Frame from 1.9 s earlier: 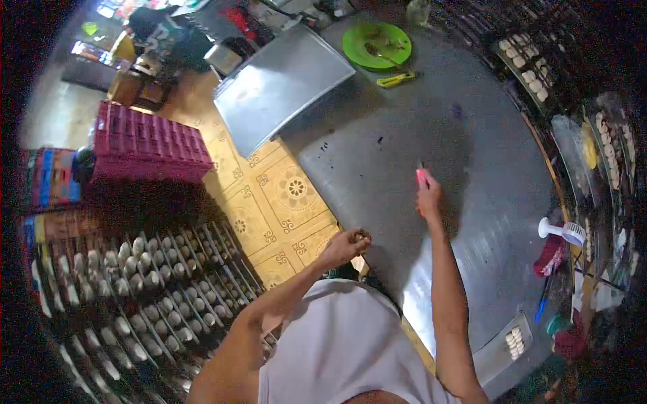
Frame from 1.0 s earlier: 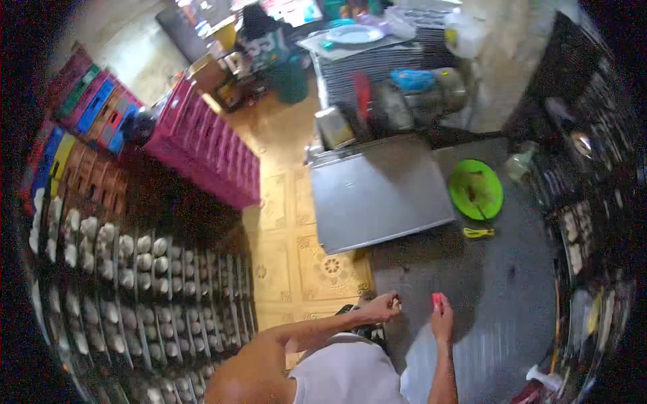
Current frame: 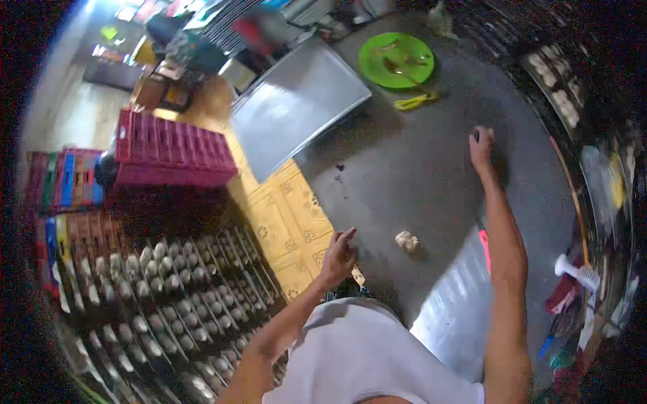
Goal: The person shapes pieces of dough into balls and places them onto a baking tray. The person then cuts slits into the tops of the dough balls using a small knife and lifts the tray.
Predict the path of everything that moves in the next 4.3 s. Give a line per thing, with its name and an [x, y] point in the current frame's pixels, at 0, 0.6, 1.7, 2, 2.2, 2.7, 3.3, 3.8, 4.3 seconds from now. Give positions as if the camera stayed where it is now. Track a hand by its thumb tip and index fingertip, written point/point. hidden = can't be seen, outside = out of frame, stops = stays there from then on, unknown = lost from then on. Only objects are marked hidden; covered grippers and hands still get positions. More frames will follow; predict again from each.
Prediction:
left hand: [354, 251]/[353, 230] [311, 263]/[311, 256] [279, 233]/[282, 228] [288, 245]/[292, 242] [325, 263]/[333, 257] [327, 194]/[330, 181] [416, 155]/[422, 134] [360, 242]/[376, 224] [387, 309]/[405, 314]
right hand: [466, 135]/[471, 127] [329, 189]/[331, 164] [330, 186]/[333, 170] [365, 236]/[366, 226] [365, 254]/[370, 245] [388, 306]/[391, 300] [339, 344]/[342, 340] [341, 346]/[344, 338] [337, 361]/[338, 357]

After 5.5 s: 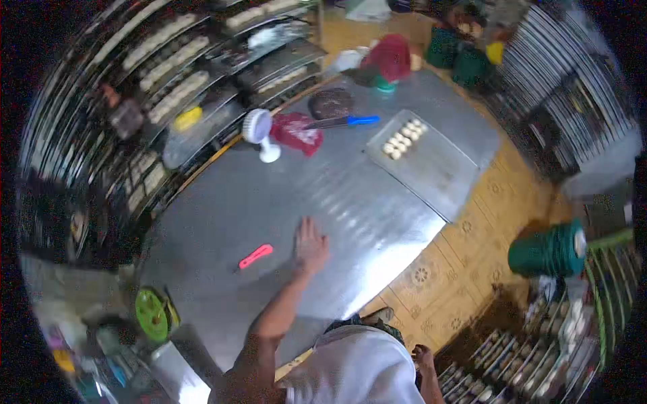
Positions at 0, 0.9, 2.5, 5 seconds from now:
small red-handled knife: [254, 257] [254, 257] [254, 257] [243, 266]
left hand: [319, 237]/[309, 220] [404, 286]/[400, 276] [365, 254]/[364, 250] [265, 263]/[263, 263]
right hand: [421, 346]/[415, 344] [446, 319]/[449, 322] [422, 262]/[419, 264] [394, 277]/[388, 268]

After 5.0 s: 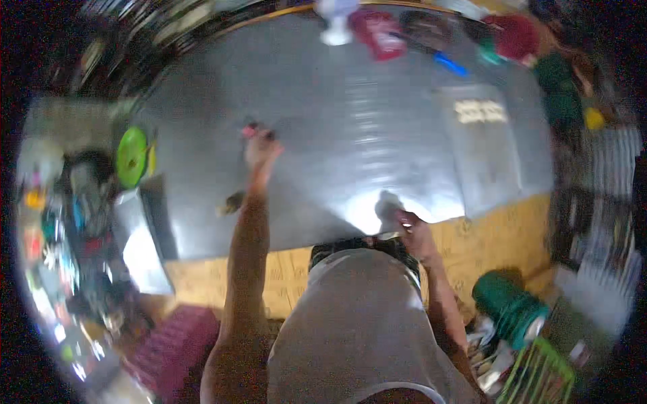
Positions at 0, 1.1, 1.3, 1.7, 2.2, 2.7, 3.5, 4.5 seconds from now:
small red-handled knife: [250, 131] [498, 225] [497, 220] [538, 195] [525, 162] [505, 119] [497, 120] [517, 179]
metal baking tray with dough balls: [479, 146] [465, 148] [465, 150] [474, 145] [492, 129] stops
left hand: [275, 138]/[273, 137] [445, 88]/[438, 88] [444, 89]/[432, 93] [441, 150]/[433, 150] [484, 155]/[477, 151] [482, 111]/[478, 94] [478, 112]/[475, 98] [491, 157]/[488, 143]
right hand: [399, 231]/[400, 217] [488, 223]/[482, 220] [488, 217]/[484, 215] [533, 194]/[528, 194] [520, 162]/[512, 161] [501, 126]/[497, 124] [490, 128]/[485, 114] [511, 184]/[507, 168]

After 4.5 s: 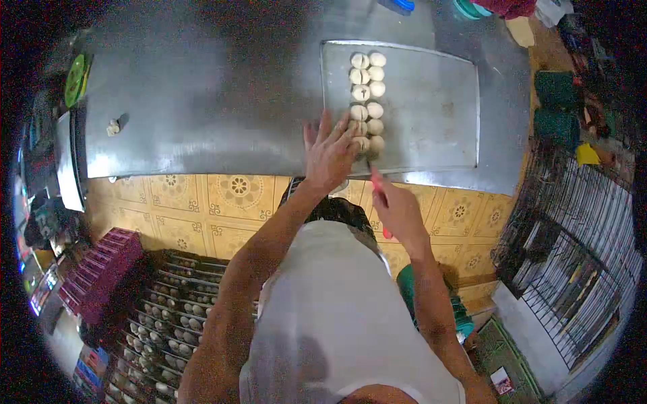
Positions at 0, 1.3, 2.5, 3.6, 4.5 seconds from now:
small red-handled knife: [377, 184] [387, 166] [419, 167] [333, 112] [362, 128]
metal baking tray with dough balls: [402, 109] [402, 109] [389, 95] stops
left hand: [354, 139]/[354, 117] [375, 138]/[374, 117] [300, 109]/[299, 101] [326, 106]/[344, 86] [357, 124]/[371, 109]
right hand: [378, 187]/[378, 162] [383, 153]/[384, 129] [422, 163]/[424, 161] [330, 116]/[348, 100] [356, 148]/[370, 126]

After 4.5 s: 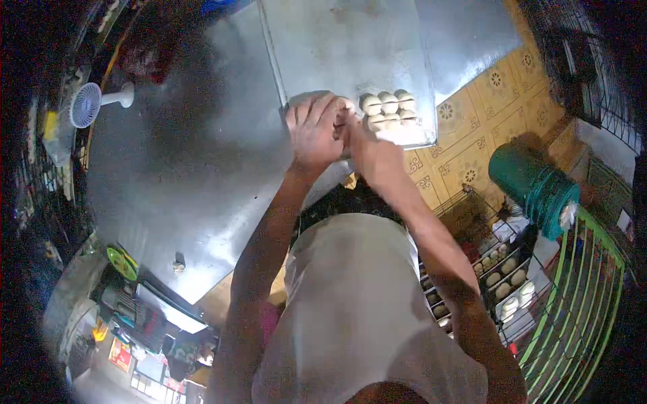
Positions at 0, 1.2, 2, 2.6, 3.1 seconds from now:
small red-handled knife: [351, 126] hidden [482, 141] [339, 267] [253, 314]
metal baking tray with dough balls: [349, 66] [349, 66] [350, 76] [213, 276] [180, 331]
left hand: [344, 127]/[342, 104] [406, 125]/[409, 96] [404, 169]/[406, 167] [255, 335]/[254, 330] [209, 351]/[207, 349]
right hand: [362, 147]/[355, 119] [425, 137]/[424, 111] [484, 138]/[480, 128] [335, 270]/[334, 256] [254, 317]/[246, 310]

